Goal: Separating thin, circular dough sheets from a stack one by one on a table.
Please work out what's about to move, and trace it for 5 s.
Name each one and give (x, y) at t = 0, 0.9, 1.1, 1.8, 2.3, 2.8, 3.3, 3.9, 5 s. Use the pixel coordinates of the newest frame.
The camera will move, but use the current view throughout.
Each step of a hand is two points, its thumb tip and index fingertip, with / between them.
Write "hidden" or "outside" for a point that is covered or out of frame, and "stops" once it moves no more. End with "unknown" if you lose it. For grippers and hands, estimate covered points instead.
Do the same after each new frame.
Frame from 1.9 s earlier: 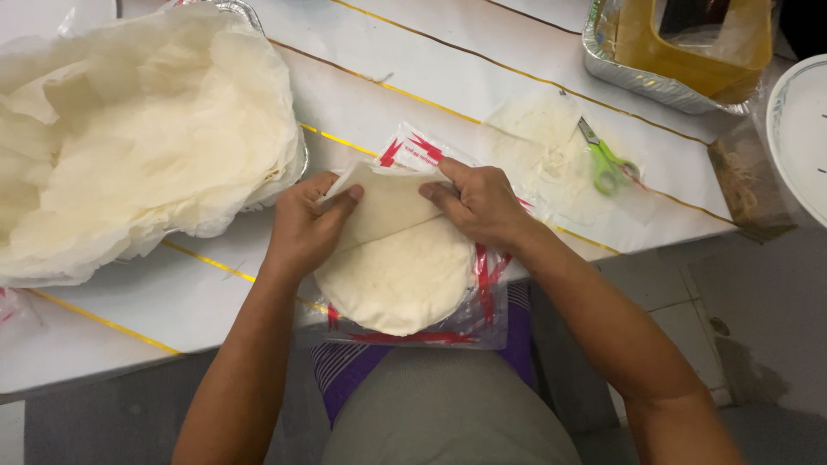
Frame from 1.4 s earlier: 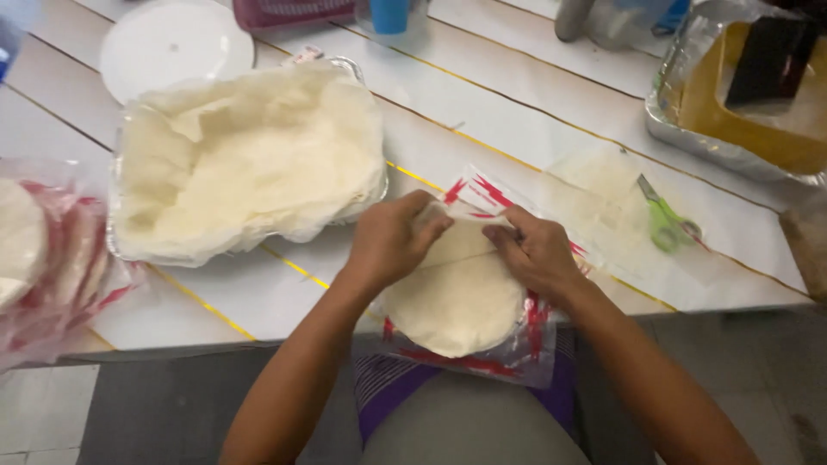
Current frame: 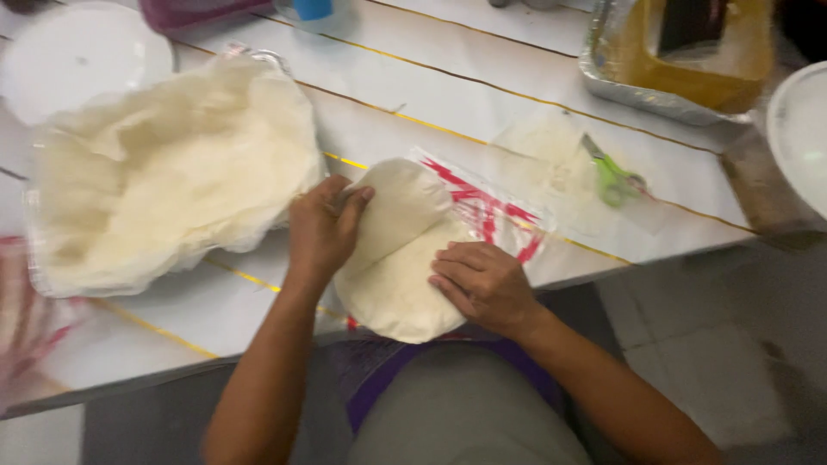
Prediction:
thin round dough sheet: (392, 220) (381, 208) (377, 203) (365, 195) (353, 190) (344, 187) (334, 182) (320, 177) (344, 190)
left hand: (367, 185)/(356, 194) (343, 177)/(339, 192) (337, 175)/(333, 190) (320, 165)/(318, 188) (310, 165)/(304, 186) (299, 161)/(295, 186) (287, 161)/(281, 183) (269, 159)/(266, 185) (297, 172)/(294, 194)

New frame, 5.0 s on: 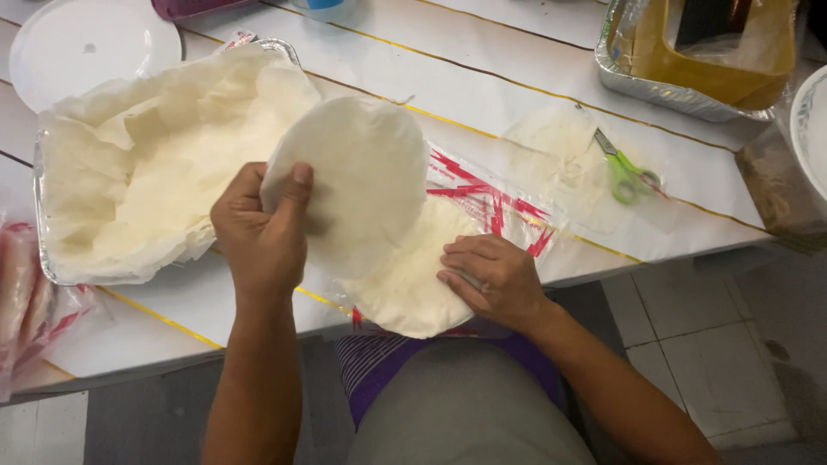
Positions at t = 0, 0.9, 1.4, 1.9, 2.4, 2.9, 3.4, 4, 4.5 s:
thin round dough sheet: (349, 185) (368, 249) (372, 273) (372, 276) (366, 276) (418, 254) (399, 271) (402, 272) (394, 273)
left hand: (302, 166)/(298, 187) (301, 216)/(313, 213) (319, 242)/(328, 244) (325, 245)/(332, 248) (328, 242)/(338, 245) (371, 217)/(384, 215) (370, 230)/(381, 234) (372, 231)/(384, 232) (363, 235)/(373, 236)
right hand: (443, 268)/(444, 264) (458, 284)/(442, 253) (448, 304)/(434, 273) (438, 338)/(440, 278) (449, 340)/(452, 295) (486, 299)/(444, 318) (460, 334)/(444, 325) (449, 341)/(445, 331) (443, 344)/(445, 335)

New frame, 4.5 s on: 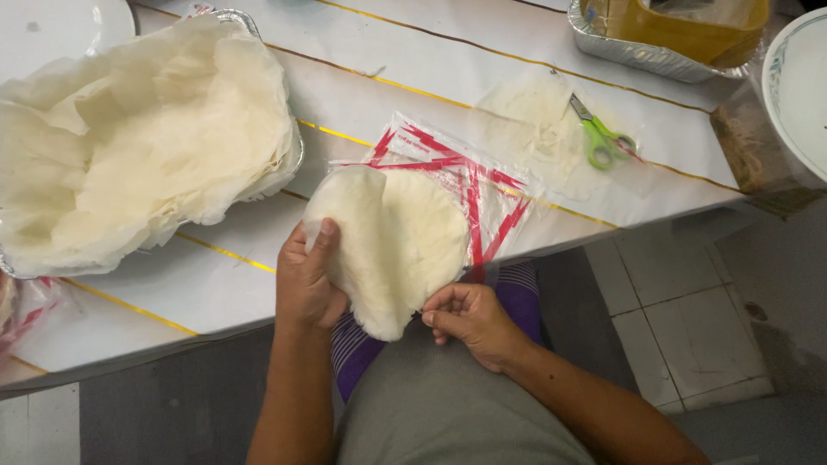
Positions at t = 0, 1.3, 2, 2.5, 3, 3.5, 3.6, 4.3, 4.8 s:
thin round dough sheet: (368, 251) (343, 263) (379, 258) (382, 255) (381, 252) (383, 252) (383, 252) (375, 251) (369, 247)
left hand: (331, 211)/(343, 213) (281, 268)/(330, 241) (383, 303)/(373, 257) (392, 305)/(379, 259) (382, 305)/(384, 269) (375, 291)/(386, 275) (376, 289)/(384, 275) (357, 270)/(362, 270) (376, 301)/(382, 275)
right hand: (422, 319)/(424, 311) (393, 304)/(380, 277) (401, 295)/(387, 281) (404, 299)/(397, 282) (393, 298)/(392, 263) (389, 301)/(390, 264) (391, 304)/(390, 264) (396, 309)/(389, 265) (403, 305)/(391, 264)

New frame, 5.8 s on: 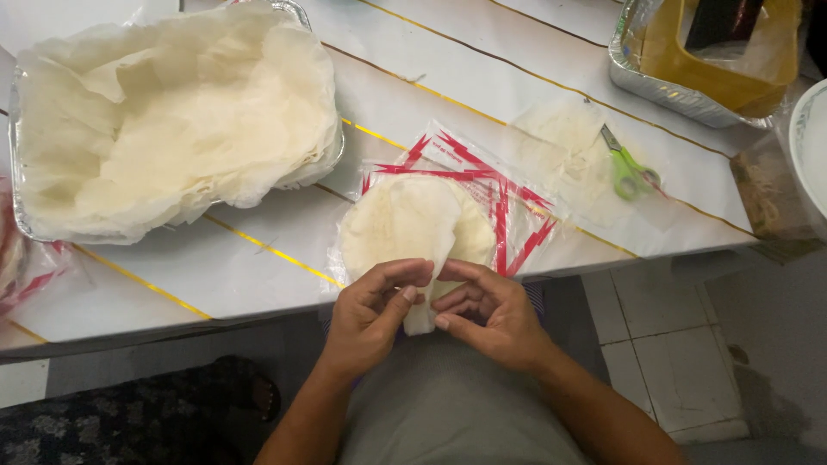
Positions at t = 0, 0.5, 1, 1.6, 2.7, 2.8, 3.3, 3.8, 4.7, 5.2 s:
left hand: (411, 290)/(424, 263) (414, 297)/(427, 270) (420, 307)/(427, 281) (425, 322)/(421, 291) (426, 319)/(421, 297) (428, 321)/(422, 296) (434, 325)/(424, 293) (419, 310)/(416, 288) (433, 309)/(441, 299) (428, 307)/(435, 307)
right hand: (442, 324)/(444, 263) (435, 320)/(447, 261) (435, 309)/(442, 266) (432, 320)/(438, 272) (429, 320)/(439, 285) (428, 319)/(440, 289) (435, 313)/(447, 284) (439, 310)/(448, 283) (445, 291)/(455, 266) (440, 294)/(456, 301)

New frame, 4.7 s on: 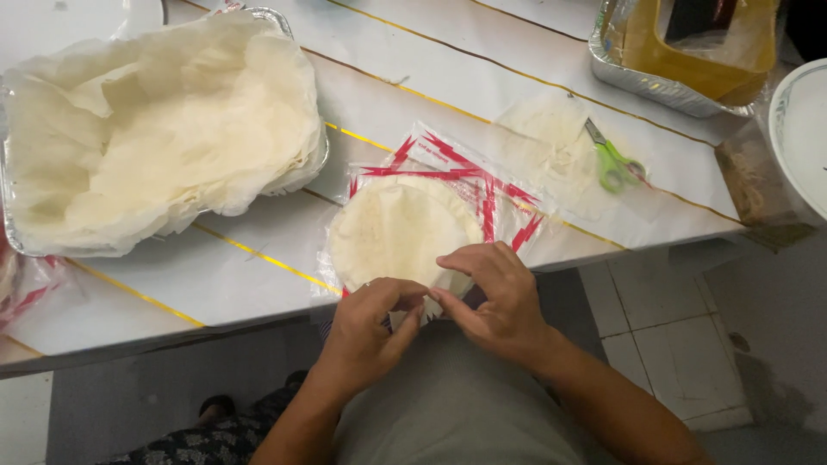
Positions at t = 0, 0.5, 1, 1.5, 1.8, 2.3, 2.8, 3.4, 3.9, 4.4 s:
thin round dough sheet: (403, 242) (401, 240) (400, 244) (401, 240) (403, 235) (395, 234) (386, 236) (394, 236) stops
left hand: (420, 306)/(427, 295) (415, 304)/(421, 303) (346, 307)/(347, 307) (394, 302)/(368, 267) (389, 277)/(350, 236) (361, 236)/(312, 199) (358, 280)/(349, 259) (371, 292)/(347, 268) stops
right hand: (432, 287)/(440, 262) (427, 290)/(442, 297) (428, 279)/(427, 277) (418, 277)/(418, 277) (440, 256)/(448, 260) (415, 271)/(409, 268) (393, 282)/(389, 274) (383, 286)/(382, 278) stops

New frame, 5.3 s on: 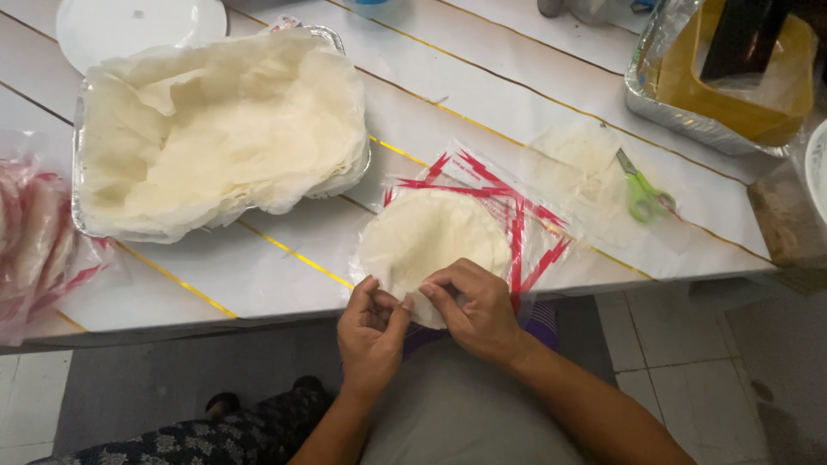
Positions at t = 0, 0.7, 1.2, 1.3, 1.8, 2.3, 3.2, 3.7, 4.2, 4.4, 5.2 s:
left hand: (407, 300)/(386, 280) (408, 299)/(402, 291) (406, 305)/(398, 309) (409, 305)/(400, 302) (412, 304)/(407, 290) (409, 304)/(405, 290) (409, 305)/(402, 294) (411, 305)/(404, 292) (409, 305)/(404, 298) (410, 305)/(405, 292) (410, 307)/(403, 300)
right hand: (424, 285)/(425, 289) (424, 302)/(424, 295) (427, 306)/(429, 297) (432, 303)/(432, 298) stops

